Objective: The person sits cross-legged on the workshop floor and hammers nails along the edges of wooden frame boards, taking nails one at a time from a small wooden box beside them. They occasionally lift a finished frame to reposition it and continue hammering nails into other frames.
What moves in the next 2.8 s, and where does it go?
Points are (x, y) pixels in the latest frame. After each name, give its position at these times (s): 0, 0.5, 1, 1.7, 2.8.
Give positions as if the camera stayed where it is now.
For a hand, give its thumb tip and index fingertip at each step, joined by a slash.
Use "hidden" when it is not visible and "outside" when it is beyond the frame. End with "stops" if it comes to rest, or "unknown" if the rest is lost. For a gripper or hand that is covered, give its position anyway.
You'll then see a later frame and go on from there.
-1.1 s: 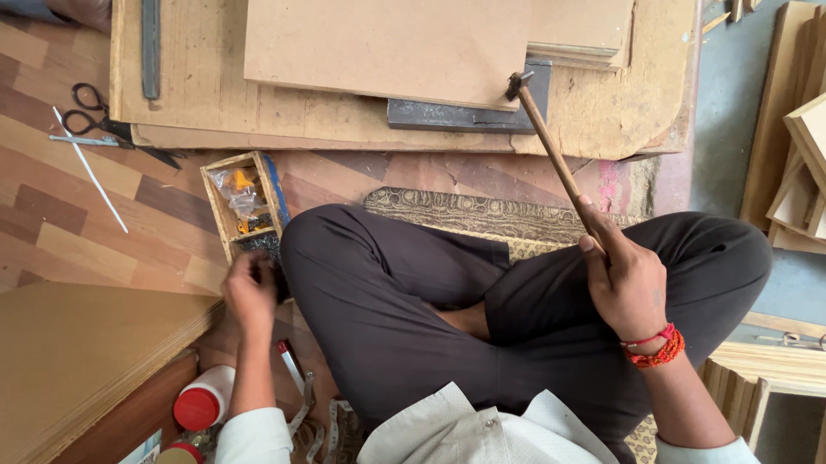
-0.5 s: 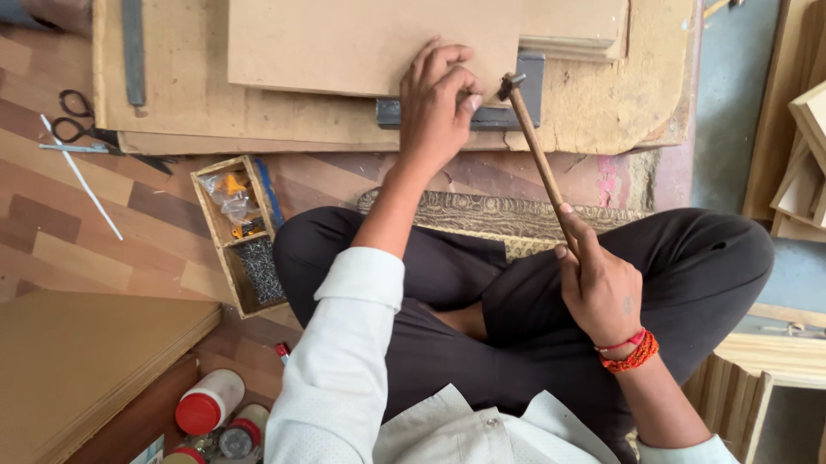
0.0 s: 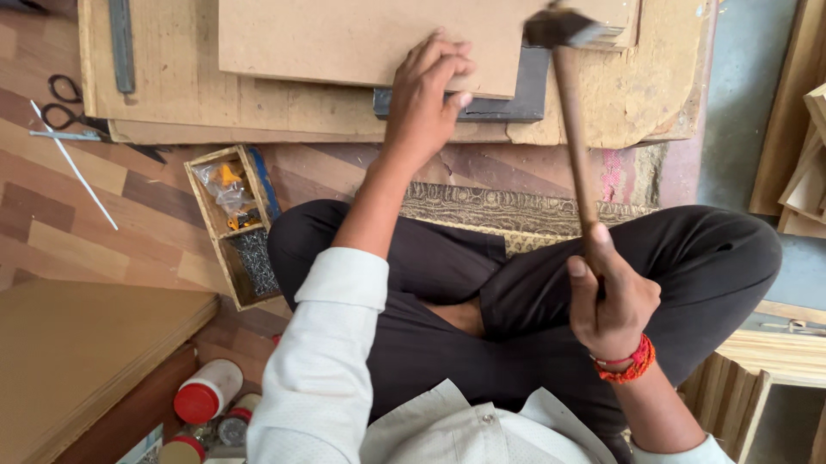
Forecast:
wooden-handled hammer: (574, 129) (536, 139) (538, 148) (529, 170) (510, 140)
large tan frame board: (369, 40) (369, 40) (373, 33) (448, 43) (448, 43)
left hand: (470, 98)/(471, 79) (457, 86)/(457, 89) (260, 46)/(204, 25) (241, 201)/(239, 208) (302, 141)/(302, 128)
right hand: (571, 243)/(583, 207) (567, 249)/(569, 211) (561, 248)/(566, 199) (556, 262)/(560, 217) (538, 248)/(546, 205)

